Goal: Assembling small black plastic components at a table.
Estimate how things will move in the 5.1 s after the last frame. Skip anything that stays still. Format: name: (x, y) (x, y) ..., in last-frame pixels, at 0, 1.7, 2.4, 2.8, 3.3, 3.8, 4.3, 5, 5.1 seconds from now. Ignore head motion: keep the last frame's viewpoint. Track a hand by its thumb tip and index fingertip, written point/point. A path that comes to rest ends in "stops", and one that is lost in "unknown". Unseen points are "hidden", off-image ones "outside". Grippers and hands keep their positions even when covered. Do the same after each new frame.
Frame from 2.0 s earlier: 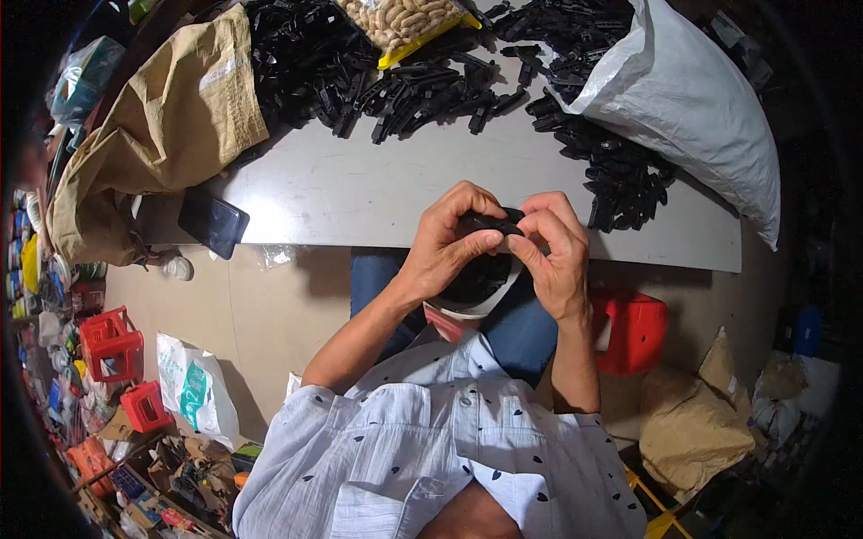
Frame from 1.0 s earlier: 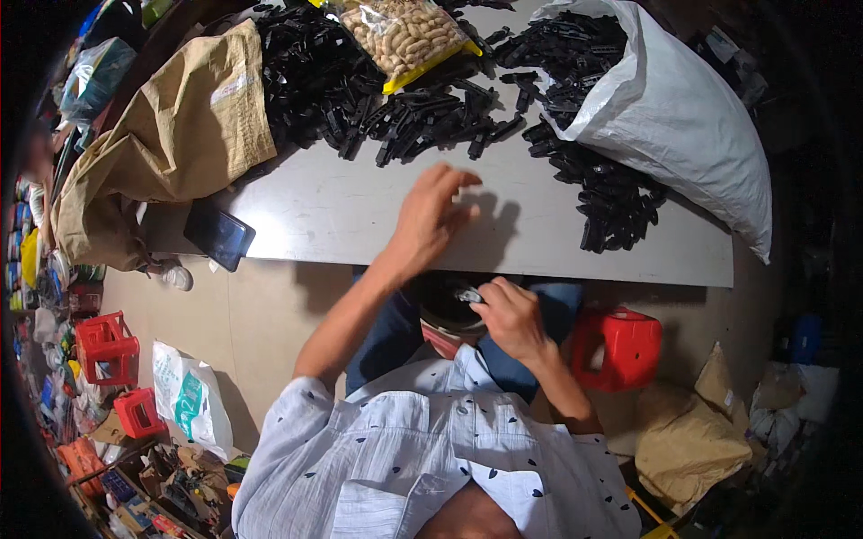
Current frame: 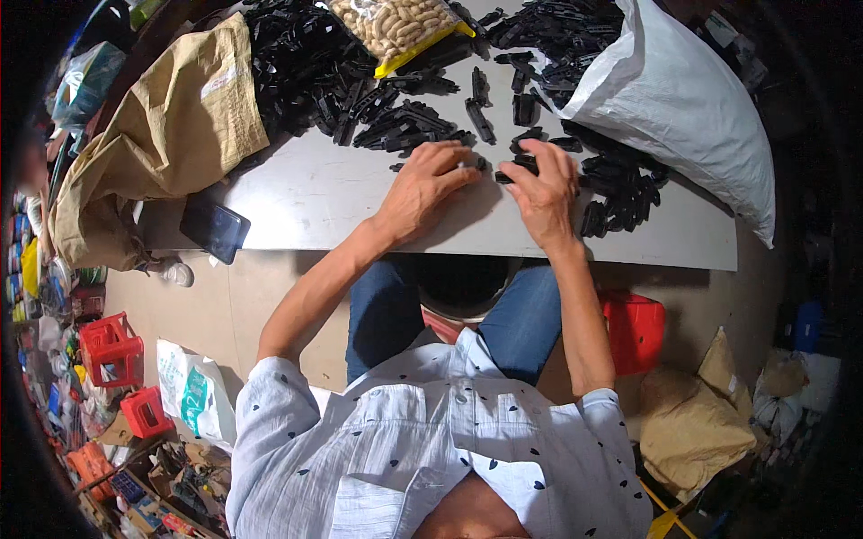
long black plastic clip base: hidden (466, 224) (474, 251) hidden hidden hidden hidden hidden hidden
short black plastic clip lever: (520, 166) (496, 233) (496, 255) (474, 277) hidden hidden hidden hidden hidden
long black plastic clip base: hidden (416, 172) (416, 172) (416, 168) (416, 163) (437, 182) (454, 208) (471, 224) (470, 227)
short black plastic clip lever: hidden (530, 190) (530, 190) (530, 190) (510, 180) (487, 169) (480, 215) (477, 235) (477, 238)
left hand: (461, 188)/(477, 169) (483, 230)/(486, 217) (488, 259)/(484, 249) (428, 203)/(429, 173) (417, 175)/(427, 160) (447, 181)/(438, 160) (461, 202)/(467, 201) (481, 246)/(475, 212) (480, 248)/(472, 219)
right hand: (513, 185)/(507, 166) (490, 235)/(501, 217) (486, 263)/(499, 242) (476, 284)/(486, 276) (523, 170)/(526, 161) (488, 181)/(497, 169) (484, 220)/(485, 202) (483, 242)/(500, 229) (484, 244)/(500, 233)

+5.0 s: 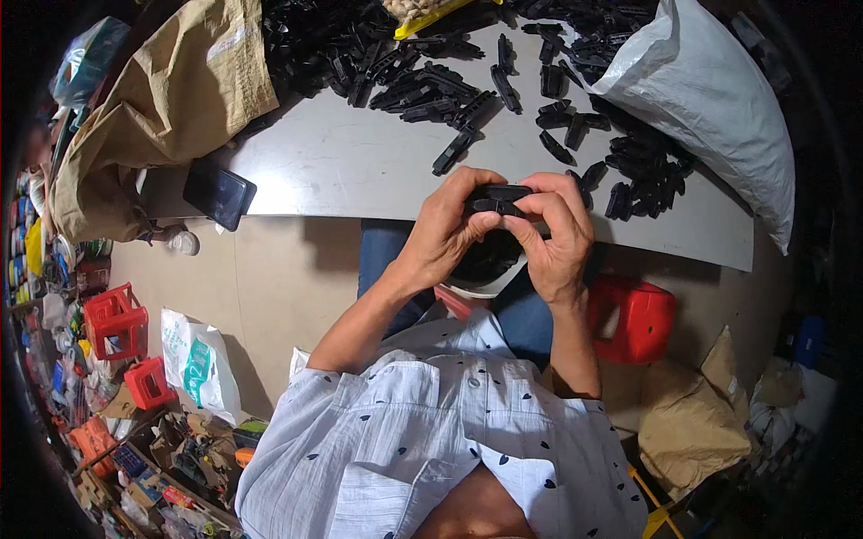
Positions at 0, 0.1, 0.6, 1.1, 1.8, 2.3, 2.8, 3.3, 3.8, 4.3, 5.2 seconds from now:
long black plastic clip base: (496, 194) (495, 197) (491, 220) hidden hidden hidden hidden hidden hidden hidden hidden
short black plastic clip lever: (502, 206) (502, 209) (505, 224) hidden hidden hidden hidden hidden hidden hidden hidden
long black plastic clip base: (453, 151) (453, 151) (453, 151) (461, 143) (496, 179) (507, 207) (515, 214) hidden hidden hidden hidden
short black plastic clip lever: (577, 186) (577, 186) (577, 186) (577, 186) (523, 198) (514, 218) (519, 221) (497, 267) hidden hidden hidden
long black plastic clip base: (475, 110) (475, 110) (475, 110) (475, 110) (475, 110) (475, 110) (475, 110) (475, 110) (493, 126) (501, 163) (492, 213)
short black plastic clip lever: (556, 148) (556, 148) (556, 148) (556, 148) (556, 148) (556, 148) (556, 148) (556, 148) (544, 162) (532, 176) (520, 219)
left hand: (504, 218)/(498, 182) (502, 221)/(494, 189) (501, 231)/(489, 219) (452, 157)/(443, 140) (500, 173)/(500, 174) (513, 220)/(508, 204) (518, 229)/(502, 212) (499, 176)/(483, 149) (481, 144)/(480, 128) (498, 157)/(503, 157) (509, 226)/(491, 209)
right hand: (506, 214)/(524, 202) (507, 216)/(524, 206) (495, 243)/(513, 216) (521, 249)/(530, 240) (531, 207)/(532, 194) (515, 226)/(531, 212) (512, 234)/(527, 219) (490, 271)/(503, 261) (533, 147)/(552, 147) (525, 193)/(535, 162) (502, 232)/(520, 208)

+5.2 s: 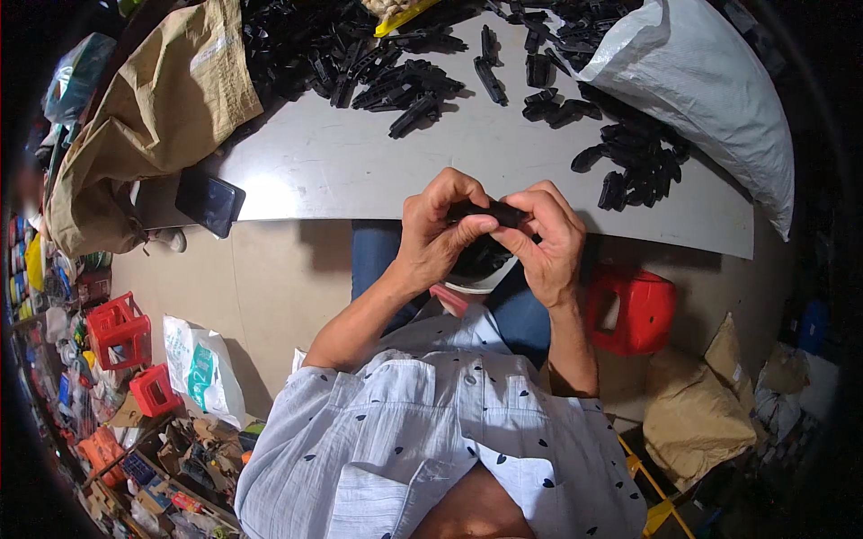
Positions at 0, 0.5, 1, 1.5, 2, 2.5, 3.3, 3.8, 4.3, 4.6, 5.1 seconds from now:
long black plastic clip base: (413, 117) (424, 107) (427, 110) (483, 166) (481, 200) (468, 213) hidden hidden hidden hidden hidden
short black plastic clip lever: (587, 159) (587, 159) (567, 148) (498, 180) (500, 206) (495, 221) hidden hidden hidden hidden hidden
long black plastic clip base: hidden hidden hidden hidden hidden hidden hidden hidden hidden (440, 118) (501, 164)
short black plastic clip lever: hidden hidden hidden (608, 190) (608, 190) (608, 190) (613, 188) (569, 162) (562, 159) (557, 165) (538, 166)
left hand: (497, 222)/(479, 205) (418, 115)/(413, 100) (433, 127)/(432, 103) (482, 150)/(485, 162) (501, 210)/(489, 196) (493, 223)/(470, 199) (445, 115)/(451, 105) (459, 132)/(468, 111) (453, 133)/(463, 114) (450, 136)/(462, 119) (498, 156)/(500, 146)
right hand: (491, 227)/(509, 202) (495, 254)/(502, 252) (580, 158)/(581, 137) (494, 188)/(497, 184) (494, 213)/(510, 211) (484, 229)/(503, 212) (603, 199)/(616, 196) (571, 174)/(580, 160) (564, 174)/(575, 162) (561, 176)/(566, 165) (543, 179)/(548, 162)

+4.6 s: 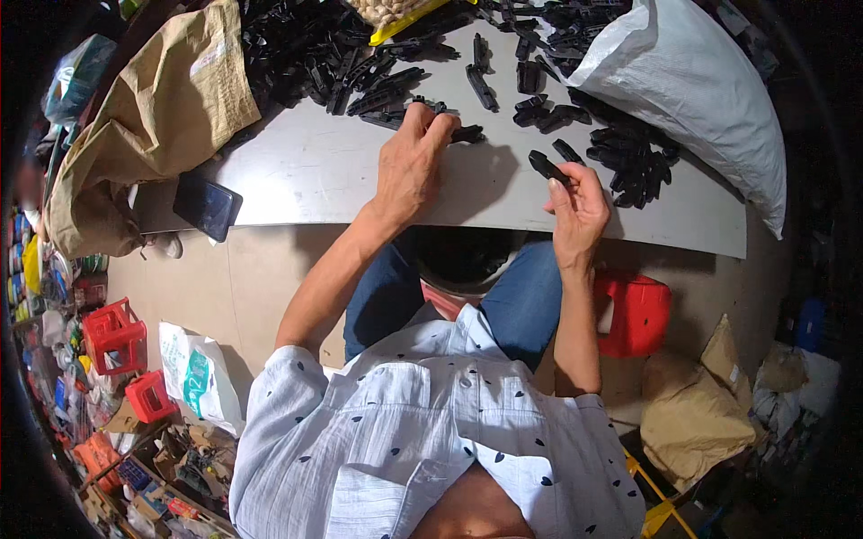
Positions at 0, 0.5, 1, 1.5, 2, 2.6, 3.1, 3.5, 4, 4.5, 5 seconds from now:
long black plastic clip base: (434, 124) (493, 168) (492, 180) (492, 189) (484, 205) hidden hidden hidden hidden hidden hidden
short black plastic clip lever: (547, 168) (528, 169) (514, 187) (505, 198) (501, 207) hidden hidden hidden hidden hidden hidden
long black plastic clip base: (465, 135) (465, 135) (465, 135) (465, 135) (465, 135) (462, 140) (472, 165) (484, 182) (480, 194) (473, 220) hidden
short black plastic clip lever: (568, 152) (568, 152) (568, 152) (568, 152) (568, 152) (568, 152) (562, 149) (508, 187) (506, 196) (492, 229) hidden
left hand: (444, 141)/(455, 125) (490, 161)/(493, 151) (491, 156)/(495, 168) (499, 205)/(494, 175) (499, 220)/(489, 204) (449, 146)/(456, 125) (486, 176)/(485, 160) (504, 193)/(508, 177) (493, 204)/(483, 191) (484, 228)/(475, 182) (417, 115)/(416, 100)
right hand: (552, 180)/(557, 169) (534, 182)/(539, 166) (512, 199)/(521, 178) (501, 211)/(519, 199) (496, 222)/(513, 193) (504, 242)/(509, 231) (560, 156)/(559, 142) (515, 194)/(524, 191) (502, 208)/(516, 181) (496, 241)/(508, 224) (544, 150)/(543, 140)

